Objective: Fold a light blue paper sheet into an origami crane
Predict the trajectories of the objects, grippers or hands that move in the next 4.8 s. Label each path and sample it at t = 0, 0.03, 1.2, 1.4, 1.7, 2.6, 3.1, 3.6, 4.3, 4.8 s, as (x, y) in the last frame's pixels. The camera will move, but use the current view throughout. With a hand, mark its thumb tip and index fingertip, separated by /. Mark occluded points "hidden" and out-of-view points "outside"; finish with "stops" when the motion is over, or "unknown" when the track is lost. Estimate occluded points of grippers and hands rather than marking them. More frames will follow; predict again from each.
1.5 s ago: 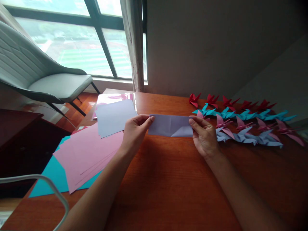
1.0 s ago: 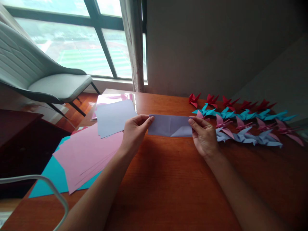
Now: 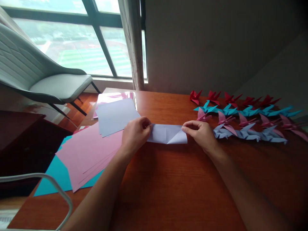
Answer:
left hand: (151, 126)/(152, 128) (151, 126)/(151, 128) (149, 130)/(149, 129) (149, 131)/(153, 127) (150, 132)/(162, 134) (163, 144)/(162, 138) (161, 144)/(162, 138) (157, 144)/(162, 137) (151, 143)/(157, 137) (171, 124)/(171, 126)
right hand: (181, 127)/(182, 127) (181, 127)/(182, 128) (179, 132)/(179, 133) (180, 132)/(177, 129) (179, 133)/(169, 134) (167, 143)/(168, 136) (189, 148)/(185, 136) (174, 156)/(166, 144) (171, 144)/(169, 145) (176, 124)/(174, 126)

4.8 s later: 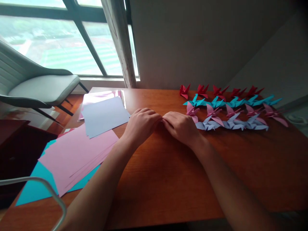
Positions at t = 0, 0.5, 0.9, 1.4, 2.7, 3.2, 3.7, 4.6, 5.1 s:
creased light blue paper sheet: (157, 130) (161, 127) (164, 116) (162, 112) (165, 117) (156, 116) (156, 119) (157, 117) (158, 116)
left hand: (159, 120)/(160, 122) (154, 121)/(157, 123) (144, 115)/(147, 117) (155, 115)/(155, 121) (163, 123)/(161, 111) (145, 116)/(150, 113) (146, 116)/(149, 114) (147, 113)/(147, 115) (146, 114)/(144, 112)
right hand: (164, 120)/(163, 122) (171, 122)/(166, 123) (187, 107)/(183, 106) (170, 114)/(170, 121) (167, 120)/(165, 120) (171, 115)/(169, 119) (172, 116)/(170, 114) (173, 114)/(172, 115) (173, 115)/(173, 113)

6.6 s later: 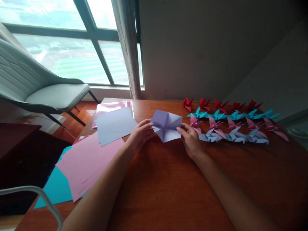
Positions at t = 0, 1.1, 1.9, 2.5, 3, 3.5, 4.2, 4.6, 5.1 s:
creased light blue paper sheet: (165, 127) (161, 138) (167, 141) (162, 145) (159, 145) (159, 149) (160, 151) stops
left hand: (154, 124)/(156, 121) (152, 133)/(155, 126) (162, 132)/(166, 130) (159, 142)/(160, 135) (151, 139)/(153, 130) (153, 143)/(157, 136) (154, 142)/(153, 135) (151, 139)/(151, 130) (151, 138)/(151, 130)
right hand: (177, 127)/(176, 125) (173, 131)/(179, 118) (172, 132)/(173, 125) (172, 135)/(171, 130) (172, 137)/(171, 131) (172, 140)/(170, 133) (173, 143)/(169, 138) (172, 147)/(164, 141) (170, 150)/(160, 145)

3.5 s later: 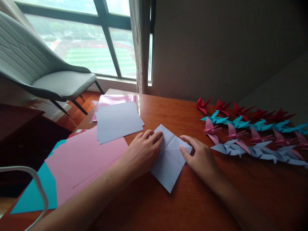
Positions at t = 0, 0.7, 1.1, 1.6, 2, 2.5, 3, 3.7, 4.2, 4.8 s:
creased light blue paper sheet: (167, 155) (167, 158) (166, 159) (166, 159) (166, 159) (165, 160) (165, 161) (170, 164) (174, 171) (175, 170)
left hand: (160, 147)/(164, 139) (161, 146)/(161, 138) (158, 142)/(159, 131) (158, 141)/(159, 130) (158, 141)/(158, 132) (159, 141)/(158, 132) (159, 141)/(158, 132) (163, 158)/(167, 149) (168, 165)/(173, 151) (168, 164)/(173, 152)
right hand: (183, 145)/(181, 137) (184, 150)/(179, 144) (184, 155)/(174, 147) (180, 159)/(168, 152) (179, 160)/(168, 153) (179, 160)/(168, 154) (179, 159)/(168, 153) (180, 161)/(169, 153) (183, 150)/(184, 153) (176, 142)/(180, 146)

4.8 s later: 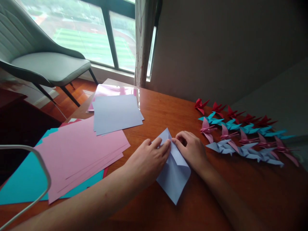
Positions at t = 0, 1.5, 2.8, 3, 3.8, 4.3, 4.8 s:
creased light blue paper sheet: (172, 166) (172, 166) (171, 166) (171, 166) (171, 159) (168, 155) (166, 156)
left hand: (165, 159)/(170, 148) (165, 160)/(171, 147) (165, 158)/(170, 149) (165, 157)/(170, 149) (163, 150)/(162, 136) (158, 144)/(159, 131) (157, 138)/(160, 136)
right hand: (174, 139)/(177, 143) (173, 140)/(179, 143) (176, 149)/(181, 146) (179, 148)/(180, 146) (184, 144)/(181, 135) (176, 146)/(171, 140) (174, 147)/(172, 140)

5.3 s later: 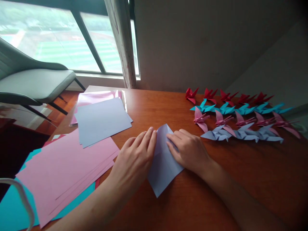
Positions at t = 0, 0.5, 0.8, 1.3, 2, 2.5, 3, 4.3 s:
creased light blue paper sheet: (162, 159) (167, 163) (169, 163) stops
left hand: (148, 148)/(157, 133) (152, 159)/(163, 140) (166, 168)/(165, 142) (175, 182)/(168, 145) (175, 183)/(168, 146) (175, 181)/(168, 146) (175, 182)/(168, 147) (176, 182)/(169, 149)
right hand: (168, 143)/(167, 140) (169, 141)/(166, 133) (169, 141)/(165, 128) (169, 141)/(165, 131) (168, 140)/(164, 131) (169, 138)/(165, 127) (170, 138)/(166, 126) (170, 144)/(162, 137)

